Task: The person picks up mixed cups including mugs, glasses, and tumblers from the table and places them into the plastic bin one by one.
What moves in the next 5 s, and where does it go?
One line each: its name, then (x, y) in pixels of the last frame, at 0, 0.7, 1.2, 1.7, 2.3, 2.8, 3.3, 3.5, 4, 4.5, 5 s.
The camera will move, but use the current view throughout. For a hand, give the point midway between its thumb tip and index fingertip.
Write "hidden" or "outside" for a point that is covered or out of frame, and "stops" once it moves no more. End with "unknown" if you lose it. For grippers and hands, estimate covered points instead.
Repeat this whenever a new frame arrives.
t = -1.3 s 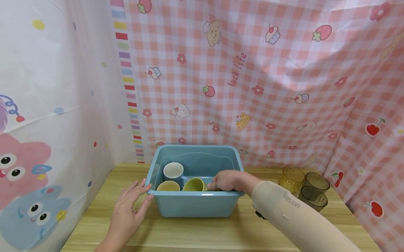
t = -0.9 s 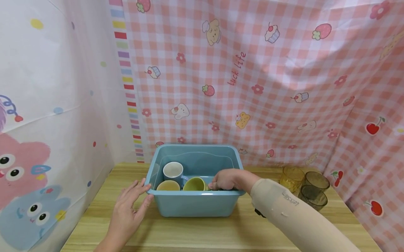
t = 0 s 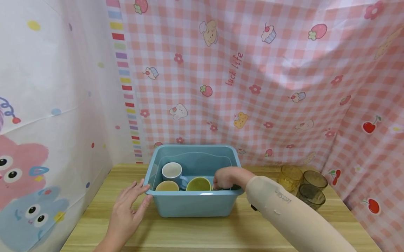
right hand: (216, 186) (215, 190) (208, 194) (208, 195) (209, 191) (206, 181) (211, 172) (212, 169) (217, 162) (235, 153) (253, 146)

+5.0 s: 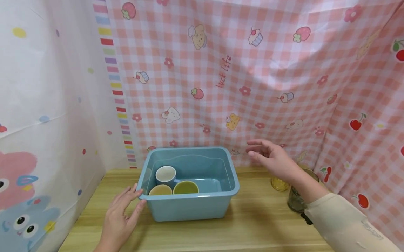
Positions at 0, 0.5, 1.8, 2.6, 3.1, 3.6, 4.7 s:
right hand: (245, 147) (259, 145) (294, 157) (301, 168) (301, 174) (298, 181) (295, 184)

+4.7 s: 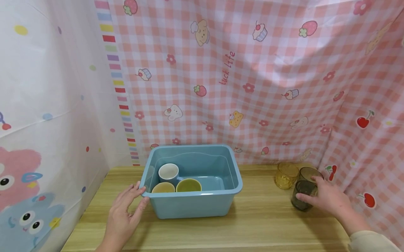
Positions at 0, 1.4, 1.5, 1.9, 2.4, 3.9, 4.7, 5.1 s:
dark gray glass tumbler: (304, 195) (304, 194) (304, 195) (304, 194) (305, 192) (296, 169) (275, 154) (258, 147)
right hand: (299, 182) (300, 183) (300, 183) (301, 182) (301, 179) (293, 157) (273, 142) (256, 136)

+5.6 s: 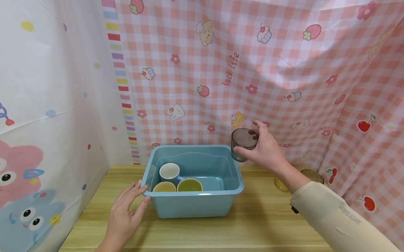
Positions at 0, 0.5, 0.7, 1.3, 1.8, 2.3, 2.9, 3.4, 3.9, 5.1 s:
dark gray glass tumbler: (243, 144) (221, 146) (217, 148) (208, 155) (202, 159) (198, 167) (193, 169) stops
right hand: (241, 133) (219, 134) (214, 137) (204, 142) (199, 148) (196, 155) (194, 163) (197, 165) (196, 165) (194, 161)

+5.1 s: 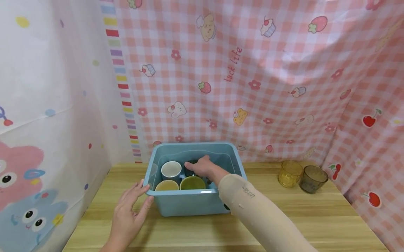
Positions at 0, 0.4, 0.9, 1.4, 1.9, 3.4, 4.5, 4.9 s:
right hand: (196, 159) (198, 155) (210, 137) (243, 135) (277, 129) (295, 150) (284, 161) (285, 164)

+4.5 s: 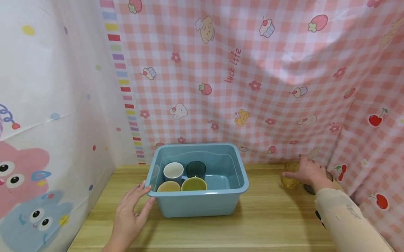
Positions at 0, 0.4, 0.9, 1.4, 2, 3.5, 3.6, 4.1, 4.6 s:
amber glass tumbler: (292, 174) (292, 174) (292, 174) (292, 174) (293, 173) (293, 159) (292, 158) (288, 156) (278, 153)
right hand: (287, 162) (288, 165) (288, 166) (288, 165) (289, 160) (292, 147) (291, 146) (286, 143) (276, 140)

